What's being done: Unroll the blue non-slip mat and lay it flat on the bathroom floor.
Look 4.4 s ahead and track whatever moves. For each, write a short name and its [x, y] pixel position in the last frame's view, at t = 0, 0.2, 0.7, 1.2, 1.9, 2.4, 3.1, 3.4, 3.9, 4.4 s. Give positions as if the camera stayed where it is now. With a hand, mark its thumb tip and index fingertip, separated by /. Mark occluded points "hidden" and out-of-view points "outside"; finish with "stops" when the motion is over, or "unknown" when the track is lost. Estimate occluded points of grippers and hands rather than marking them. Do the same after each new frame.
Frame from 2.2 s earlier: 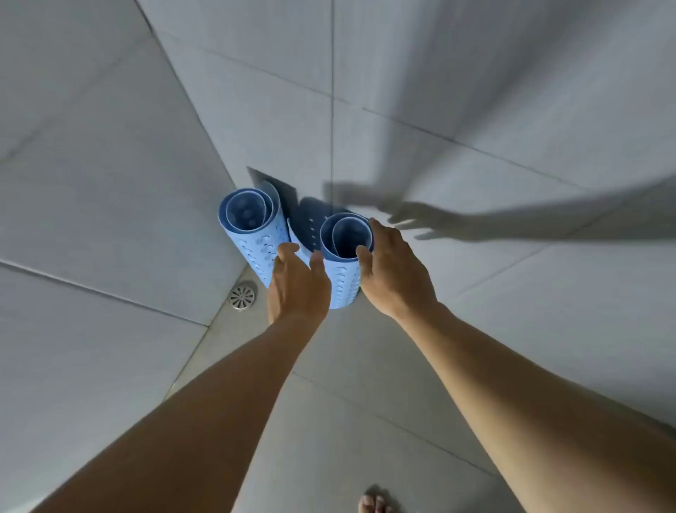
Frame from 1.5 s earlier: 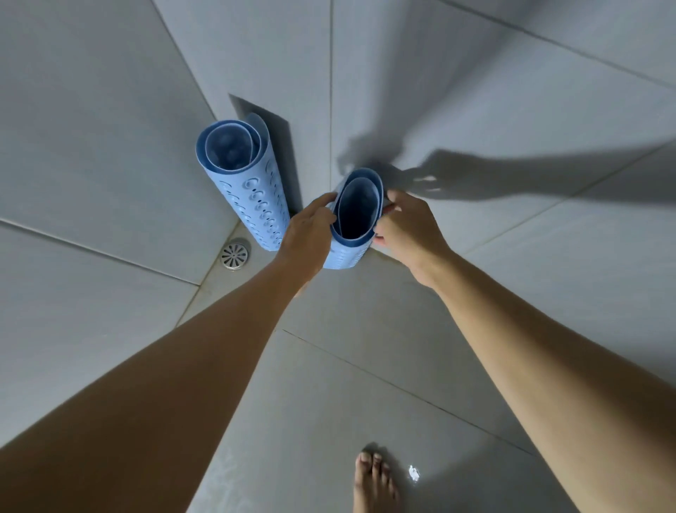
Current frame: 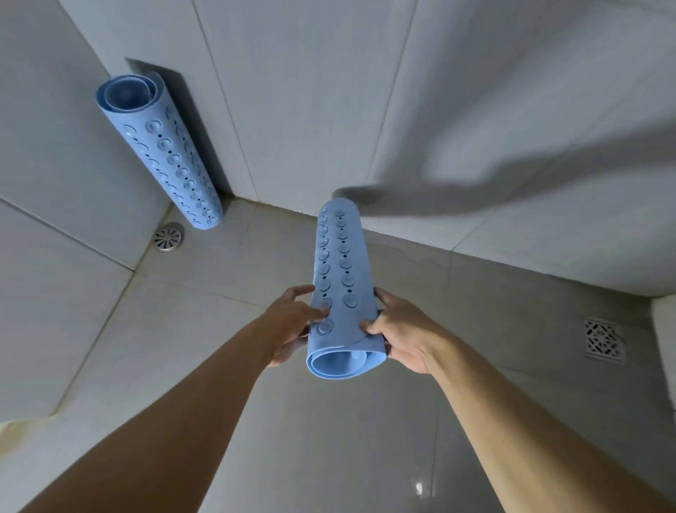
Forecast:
blue non-slip bath mat: [342, 288] [366, 314] [368, 327] [364, 333] [355, 322] [353, 326] [360, 332] [365, 334] [381, 339] [382, 340]
left hand: [333, 316]/[320, 292] [357, 349]/[347, 321] [346, 362]/[357, 321] [346, 344]/[351, 326] [332, 349]/[323, 339] [342, 347]/[334, 319] [352, 357]/[339, 327] [350, 354]/[341, 325] [390, 365]/[374, 333] [392, 372]/[377, 337]
right hand: [365, 330]/[353, 297] [383, 364]/[377, 336] [375, 371]/[372, 333] [376, 362]/[365, 350] [358, 351]/[377, 334] [379, 349]/[401, 326] [384, 362]/[410, 330] [411, 365]/[437, 341] [412, 372]/[431, 348] [427, 386]/[450, 358]

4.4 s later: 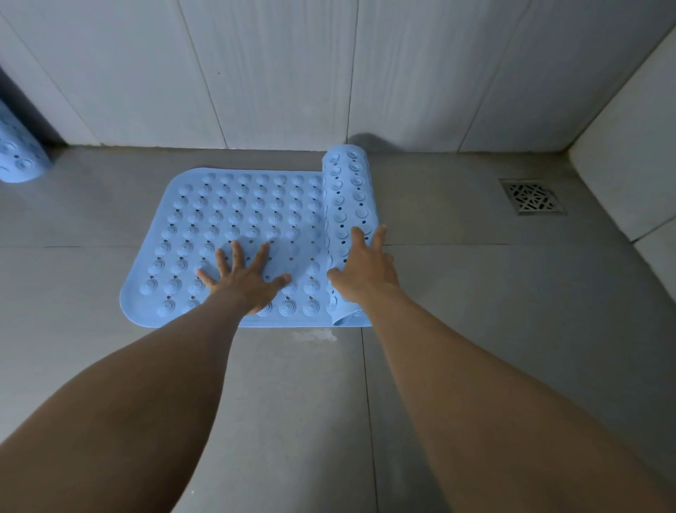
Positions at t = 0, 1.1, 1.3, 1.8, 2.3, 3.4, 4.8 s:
blue non-slip bath mat: [269, 238] [291, 245] [301, 241] [318, 243] [319, 241] [318, 231] [318, 231]
left hand: [290, 274]/[265, 241] [381, 266]/[363, 234] [382, 266]/[362, 235] [419, 268]/[405, 236] [414, 263]/[393, 232] [238, 207]/[225, 184] [240, 197]/[225, 176]
right hand: [335, 270]/[356, 231] [410, 260]/[428, 228] [430, 268]/[451, 225] [445, 268]/[459, 249] [436, 271]/[459, 245] [283, 213]/[296, 190] [296, 195]/[303, 180]

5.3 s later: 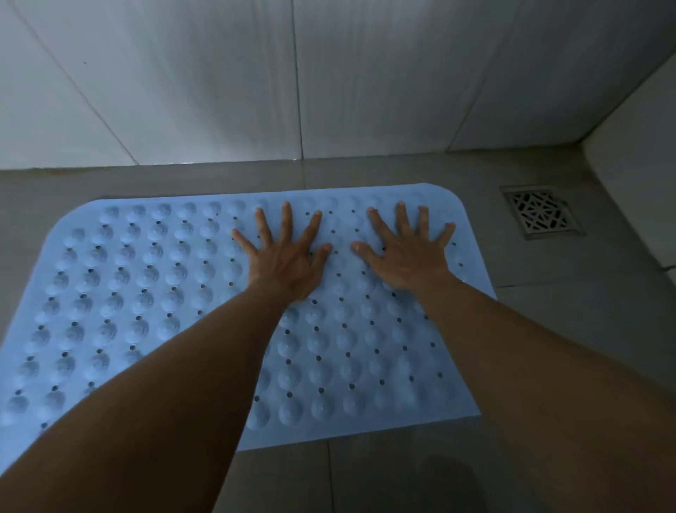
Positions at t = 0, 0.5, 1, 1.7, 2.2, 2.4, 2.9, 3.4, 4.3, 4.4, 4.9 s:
left hand: [330, 243]/[316, 208] [332, 239]/[308, 204] [332, 243]/[307, 207] [138, 315]/[124, 273] [130, 340]/[105, 297] [132, 340]/[105, 296] [134, 341]/[101, 297] [338, 314]/[319, 271] [350, 310]/[320, 265] [348, 308]/[317, 263] [275, 321]/[257, 271]
right hand: [353, 242]/[375, 206] [353, 240]/[371, 200] [353, 244]/[369, 204] [180, 338]/[209, 283] [160, 348]/[194, 294] [159, 346]/[193, 292] [189, 340]/[216, 289] [359, 317]/[387, 263] [374, 309]/[391, 264] [377, 305]/[391, 263] [338, 332]/[354, 275]

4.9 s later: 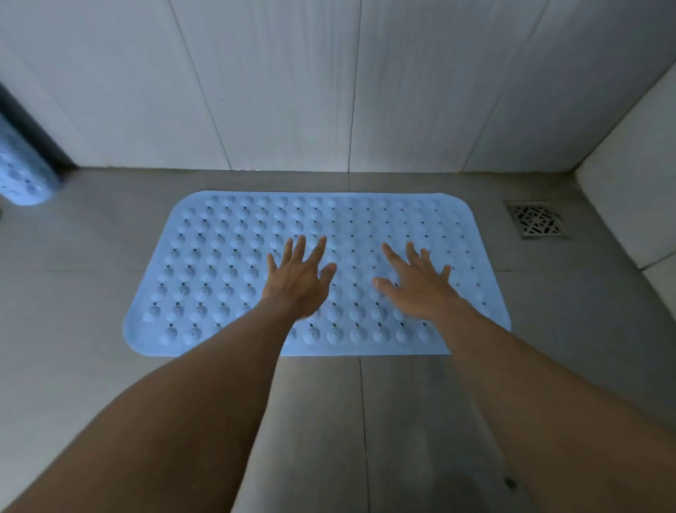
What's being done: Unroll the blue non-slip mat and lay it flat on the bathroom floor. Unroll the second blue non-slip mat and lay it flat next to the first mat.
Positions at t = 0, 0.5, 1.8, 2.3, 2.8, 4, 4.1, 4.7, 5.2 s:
blue non-slip bath mat: [21, 169] [21, 169] [21, 169] outside outside [64, 195] [75, 203] [93, 287] [189, 408]
left hand: [332, 263]/[321, 233] [187, 202]/[188, 183] outside outside outside outside outside outside/[48, 295] outside/[117, 473]
right hand: [374, 276]/[387, 242] [269, 200]/[287, 173] outside outside outside outside outside/[6, 200] outside/[56, 308] outside/[155, 479]

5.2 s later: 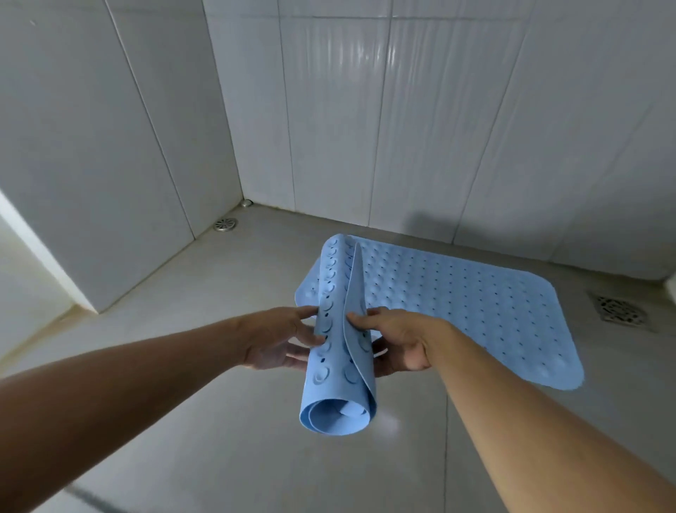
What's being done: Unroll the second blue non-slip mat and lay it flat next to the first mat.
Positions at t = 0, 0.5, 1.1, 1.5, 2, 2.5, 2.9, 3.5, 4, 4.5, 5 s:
blue non-slip bath mat: [339, 333] [342, 419] [350, 428] [362, 434] [385, 443] [393, 450] [395, 450] [404, 449] stops
left hand: [324, 345]/[337, 315] [303, 454]/[339, 407] [336, 432]/[337, 377] [350, 420]/[347, 378] [374, 439]/[373, 381] [380, 431]/[375, 398] [359, 428]/[369, 381] [370, 429]/[369, 376] [370, 426]/[365, 375] [373, 440]/[362, 378] [347, 410]/[361, 372]
right hand: [345, 322]/[349, 328] [334, 433]/[363, 414] [373, 434]/[384, 406] [386, 461]/[397, 425] [401, 496]/[425, 448] [402, 484]/[430, 441] [412, 501]/[455, 453] [427, 479]/[462, 443] [410, 468]/[434, 433] [403, 460]/[429, 428] [420, 465]/[444, 434]

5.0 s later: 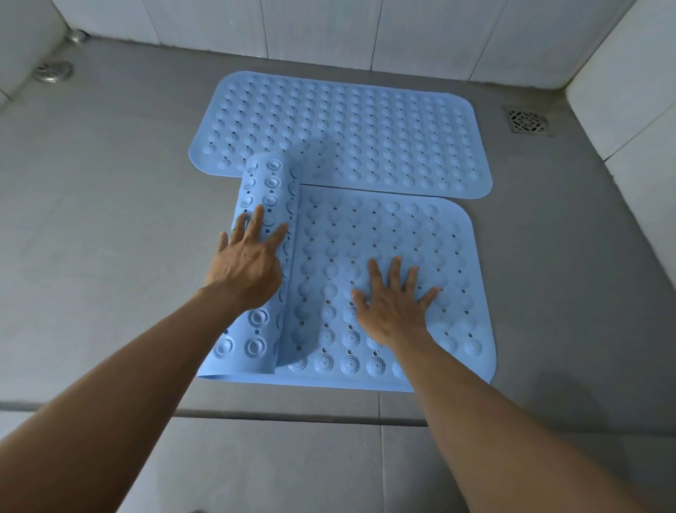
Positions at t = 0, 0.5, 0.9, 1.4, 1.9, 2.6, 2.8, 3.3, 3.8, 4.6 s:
blue non-slip bath mat: [338, 277] [342, 280] [348, 279] [346, 274] [343, 276] [354, 277] [349, 277] [334, 277] [336, 280] [340, 278]
left hand: [274, 255]/[283, 216] [268, 251]/[262, 212] [251, 267]/[241, 222] [213, 268]/[209, 224] [225, 260]/[227, 221] [220, 258]/[205, 222] [229, 267]/[207, 233] [228, 274]/[209, 239] [231, 277]/[213, 241] [229, 275]/[215, 241]
right hand: [354, 286]/[374, 257] [345, 288]/[373, 254] [326, 286]/[357, 250] [331, 290]/[360, 249] [331, 290]/[362, 249] [357, 292]/[387, 250] [358, 292]/[391, 248] [401, 278]/[444, 251] [408, 285]/[450, 255] [408, 285]/[449, 255]

